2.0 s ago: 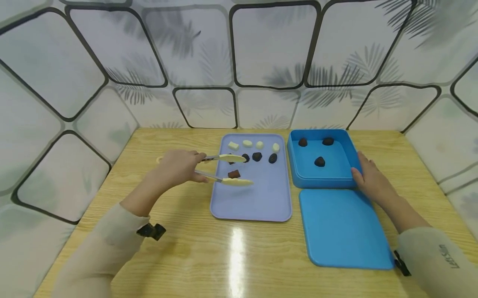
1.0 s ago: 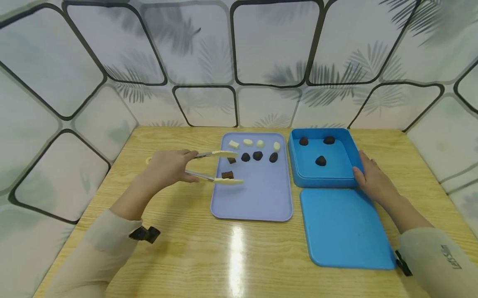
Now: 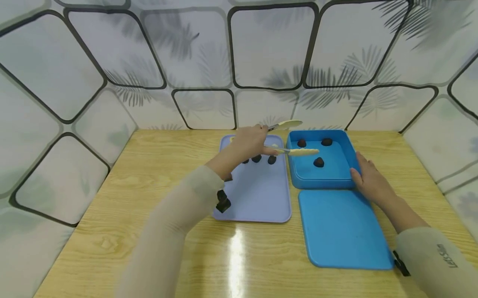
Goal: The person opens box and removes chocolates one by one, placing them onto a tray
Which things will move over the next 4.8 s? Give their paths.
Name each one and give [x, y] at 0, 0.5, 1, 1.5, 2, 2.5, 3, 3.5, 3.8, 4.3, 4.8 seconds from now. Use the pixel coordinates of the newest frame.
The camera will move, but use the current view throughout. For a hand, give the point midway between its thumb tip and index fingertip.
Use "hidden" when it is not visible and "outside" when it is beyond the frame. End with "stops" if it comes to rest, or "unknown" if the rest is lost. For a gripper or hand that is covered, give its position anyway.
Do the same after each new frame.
yellow-tipped metal tongs: [279, 141] [297, 150] [310, 152] [306, 147] [296, 145] [286, 144] [259, 163] [227, 177] [215, 181] stops
round brown chocolate: [302, 143] [302, 143] [304, 143] [306, 143] [309, 143] [313, 138] [291, 156] [261, 171] [248, 176] [244, 176] [244, 177]
left hand: [271, 143] [287, 152] [296, 148] [294, 148] [288, 152] [276, 156] [247, 169] [218, 182] [206, 185] [204, 183] [209, 182]

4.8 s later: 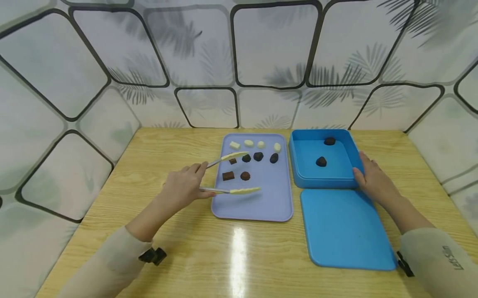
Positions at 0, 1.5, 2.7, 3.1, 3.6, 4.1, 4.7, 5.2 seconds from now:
yellow-tipped metal tongs: [217, 178] [278, 154] [301, 157] [307, 156] [305, 154] [299, 150] [306, 154] [305, 153]
left hand: [211, 180] [272, 154] [291, 162] [297, 159] [293, 158] [286, 156] [293, 158] [293, 157]

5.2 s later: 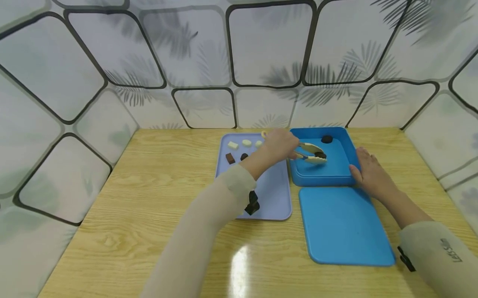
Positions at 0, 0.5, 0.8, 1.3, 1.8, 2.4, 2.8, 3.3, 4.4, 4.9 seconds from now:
yellow-tipped metal tongs: [302, 151] [286, 144] [274, 149] [247, 162] [233, 170] [234, 172] [226, 177] [232, 173] [235, 163] [239, 160]
heart-shaped dark chocolate: [320, 156] [311, 147] [300, 151] [276, 161] [259, 170] [259, 173] [259, 173] [260, 172] [262, 172] [265, 175]
left hand: [291, 156] [275, 148] [262, 150] [238, 163] [226, 171] [226, 173] [218, 177] [223, 174] [224, 166] [228, 165]

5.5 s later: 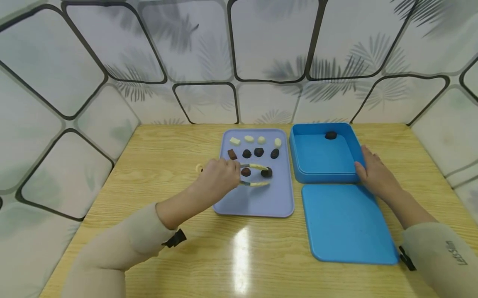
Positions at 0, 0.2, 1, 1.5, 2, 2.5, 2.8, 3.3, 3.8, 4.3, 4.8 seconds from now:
yellow-tipped metal tongs: [243, 175] [243, 172] [236, 156] [241, 154] [234, 164] [236, 168] [231, 167] [227, 167] [228, 162] [249, 149] [270, 141]
left hand: [228, 171] [228, 170] [228, 157] [230, 156] [228, 164] [230, 168] [225, 168] [221, 167] [222, 163] [240, 150] [263, 139]

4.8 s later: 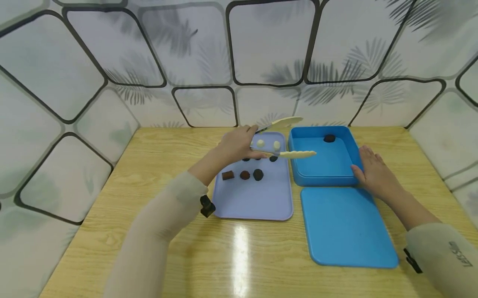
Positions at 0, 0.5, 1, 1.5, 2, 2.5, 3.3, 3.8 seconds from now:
yellow-tipped metal tongs: [269, 143] [287, 140] [303, 145] [313, 148] [321, 145] [321, 143] [314, 139] [304, 138]
left hand: [261, 142] [279, 142] [293, 152] [306, 154] [313, 153] [314, 153] [306, 146] [293, 148]

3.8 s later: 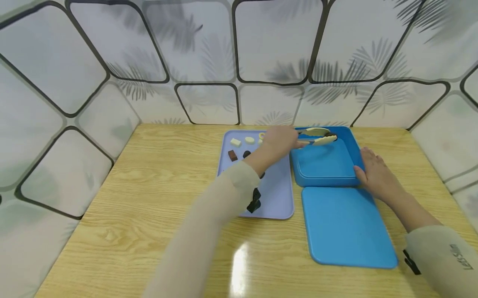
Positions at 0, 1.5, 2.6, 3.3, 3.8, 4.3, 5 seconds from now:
yellow-tipped metal tongs: [307, 137] [255, 158] [242, 175] [222, 171] [189, 171] [165, 174] [163, 175]
oval dark chocolate: [331, 135] [290, 153] [276, 175] stops
left hand: [295, 147] [244, 163] [235, 177] [215, 177] [189, 180] [165, 179] [162, 184]

